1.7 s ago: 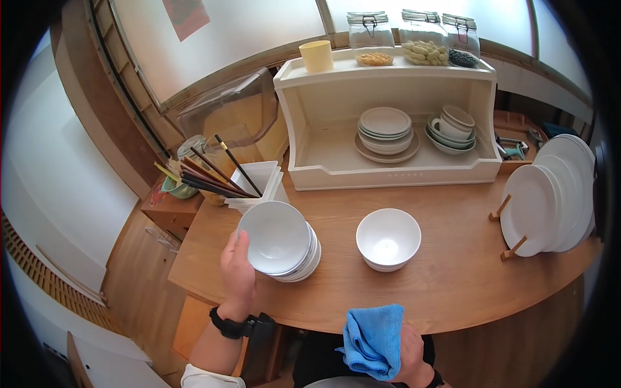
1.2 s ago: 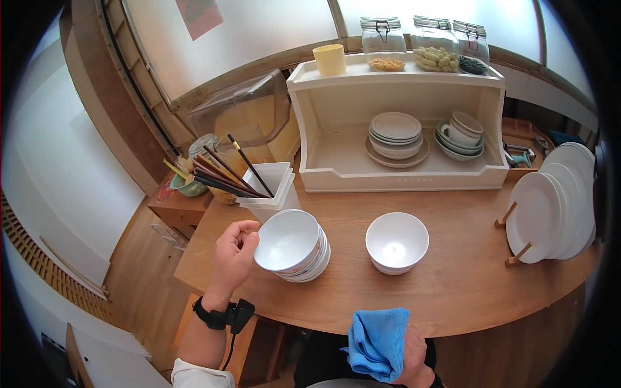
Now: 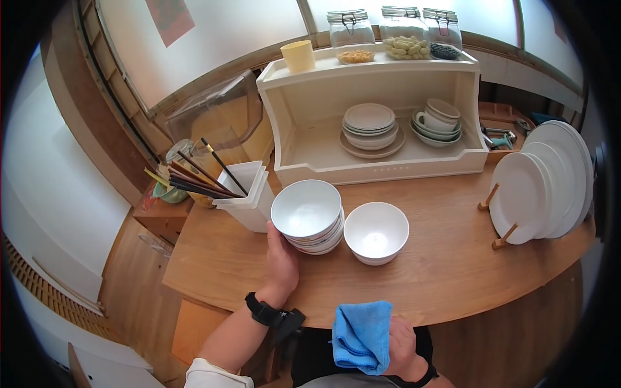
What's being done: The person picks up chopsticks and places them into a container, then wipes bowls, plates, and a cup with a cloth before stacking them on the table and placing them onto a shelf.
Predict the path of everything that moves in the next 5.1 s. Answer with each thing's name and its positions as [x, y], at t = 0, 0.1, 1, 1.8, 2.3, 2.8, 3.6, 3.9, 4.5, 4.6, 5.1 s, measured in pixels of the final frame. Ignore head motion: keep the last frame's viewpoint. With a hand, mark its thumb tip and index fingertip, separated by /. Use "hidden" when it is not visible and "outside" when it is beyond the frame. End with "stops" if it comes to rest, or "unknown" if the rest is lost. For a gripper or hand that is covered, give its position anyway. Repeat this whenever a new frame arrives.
blue cloth: [362, 337] [362, 334] [433, 232] [452, 236] [431, 254] [400, 297] [449, 340] [378, 304] [381, 307] [383, 303] [336, 317]
white bowl with gray flower: [376, 231] [376, 231] [389, 234] [414, 235] [410, 313] [402, 352] [382, 364] [383, 362] [359, 366] [343, 357] [369, 363]
left hand: [268, 222]/[289, 206] [266, 223]/[288, 207] [380, 250]/[362, 231] [414, 249]/[414, 228] [406, 338]/[427, 305] outside/[394, 379] outside/[374, 385] outside/[353, 387] outside/[328, 386] [334, 378]/[306, 352] outside/[339, 380]
right hand: [358, 350]/[371, 331] [359, 352]/[373, 330] [441, 220]/[431, 215] [459, 234]/[449, 220] [421, 305]/[435, 264] [374, 329]/[350, 299] [396, 347]/[415, 315] [395, 344]/[418, 320] [356, 352]/[368, 308] [351, 357]/[361, 313] [352, 347]/[348, 316]

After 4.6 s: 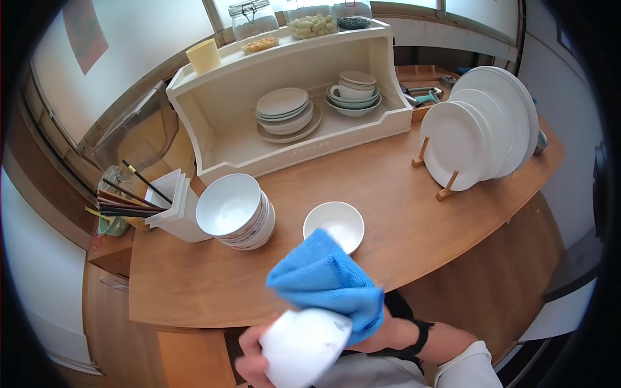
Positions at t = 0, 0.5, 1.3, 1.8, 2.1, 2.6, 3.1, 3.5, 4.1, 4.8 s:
blue cloth: [327, 281] [287, 307] [324, 288] [319, 290] [343, 291] [343, 340] [373, 301] [317, 353] [372, 314] [320, 326]
white bowl with gray flower: [304, 346] [328, 347] [341, 349] [349, 344] [342, 347] [296, 315] [294, 308] [297, 312] [300, 338] [280, 350]
left hand: [305, 370]/[263, 350] [327, 385]/[304, 371] [338, 379]/[325, 380] [346, 384]/[327, 378] [346, 377]/[331, 374] [268, 326]/[256, 286] [257, 315]/[252, 281] [302, 343]/[272, 306] [257, 336]/[264, 302] [250, 323]/[262, 309]
right hand: [315, 344]/[307, 297] [313, 333]/[300, 303] [334, 327]/[337, 289] [354, 300]/[316, 296] [344, 323]/[353, 288] [327, 353]/[326, 301] [358, 336]/[396, 288] [302, 352]/[294, 330] [398, 315]/[359, 291] [326, 354]/[317, 313]

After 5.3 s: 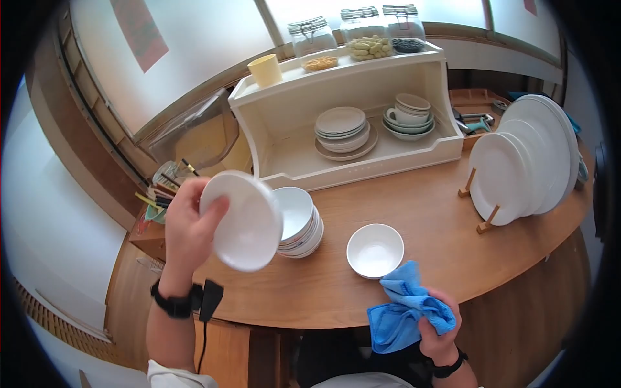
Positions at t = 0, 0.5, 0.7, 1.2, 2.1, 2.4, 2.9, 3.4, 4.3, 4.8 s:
blue cloth: [408, 308] [411, 307] [410, 307] [410, 307] [384, 259] [387, 257] [349, 292] [342, 301] [328, 303] [327, 311]
white bowl with gray flower: [242, 220] [276, 204] [278, 207] stops
white bowl with blue flowers: [376, 251] [376, 251] [376, 251] [376, 251] [364, 254] [368, 297] [371, 321] [372, 342] [359, 342] [363, 347]
left hand: [224, 198]/[218, 187] [259, 184]/[252, 182] [261, 190]/[253, 187] [265, 190]/[260, 190] [359, 263]/[353, 239] [370, 311]/[361, 282] [375, 345]/[369, 335] [369, 369]/[361, 351] [354, 366]/[335, 347] [355, 371]/[347, 367]

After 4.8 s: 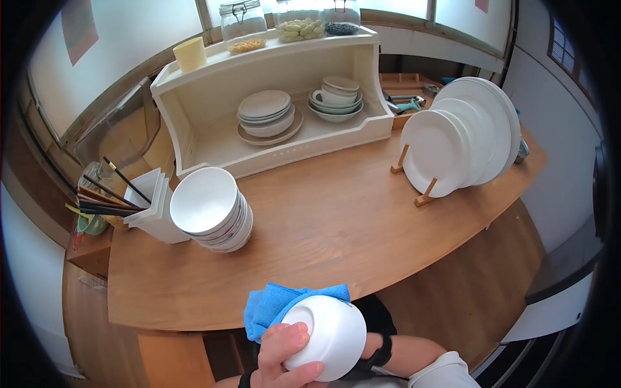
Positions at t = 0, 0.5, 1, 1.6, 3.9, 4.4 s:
blue cloth: [275, 305] [297, 290] [304, 292] [341, 291] [310, 343] [327, 309]
white bowl with blue flowers: [325, 337] [311, 333] [330, 337] [339, 341] [274, 327] [283, 345]
left hand: [324, 362]/[316, 362] [309, 356]/[293, 344] [327, 364]/[311, 345] [337, 368]/[321, 354] [265, 311]/[288, 302] [241, 328]/[255, 303]
right hand: [310, 307]/[301, 283] [305, 317]/[299, 295] [322, 317]/[313, 298] [344, 319]/[343, 289] [307, 346]/[292, 331] [335, 327]/[303, 295]

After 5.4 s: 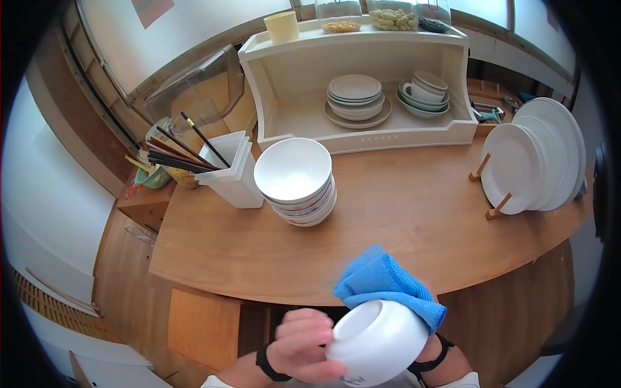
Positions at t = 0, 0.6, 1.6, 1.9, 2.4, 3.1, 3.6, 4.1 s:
blue cloth: [386, 284] [374, 302] [402, 232] [410, 236] [422, 240] stops
stack of patterned bowls: [299, 189] [299, 189] [299, 189] [299, 189] [300, 182] [294, 100] [299, 92] [293, 94]
white bowl with blue flowers: [377, 342] [267, 174] [294, 166] [291, 167] [294, 165] [288, 83] [295, 78] [286, 82]
left hand: [345, 367]/[348, 366] [234, 167]/[237, 143] [259, 153]/[257, 155] [256, 163]/[248, 165] [262, 201]/[280, 194] [262, 111]/[280, 110] [270, 96]/[281, 97] [260, 94]/[274, 100]
right hand: [374, 316]/[362, 302] [378, 327]/[392, 285] [407, 252]/[415, 205] [399, 254]/[397, 203] [324, 133]/[317, 158] [299, 68]/[302, 90] [297, 82]/[301, 90] [288, 78]/[299, 87]

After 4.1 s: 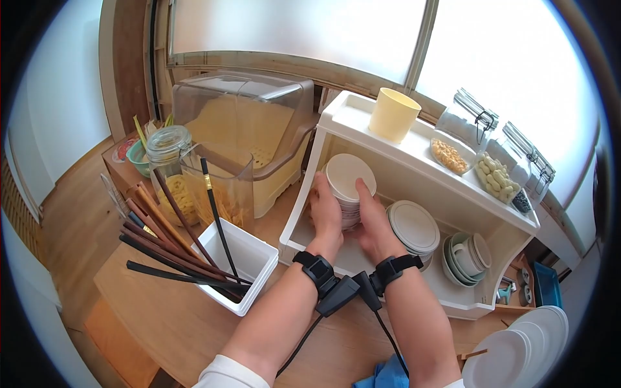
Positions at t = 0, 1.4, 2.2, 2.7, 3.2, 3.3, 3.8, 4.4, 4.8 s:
stack of small plates: [412, 233] [412, 233] [412, 233] [410, 237] [416, 241] [423, 244] [368, 351] outside [322, 380]
left hand: [315, 175]/[322, 182] [366, 202]/[327, 178] [377, 233]/[351, 201] [402, 226]/[383, 223] [410, 231]/[395, 224] [417, 235]/[401, 226] [339, 351]/[336, 319] [281, 381]/[295, 358] [278, 367]/[280, 340]
right hand: [360, 181]/[359, 189] [380, 180]/[384, 177] [429, 195]/[432, 201] [437, 226]/[431, 233] [442, 235]/[433, 239] [450, 239]/[439, 242] [407, 356]/[397, 329] outside/[352, 378] outside

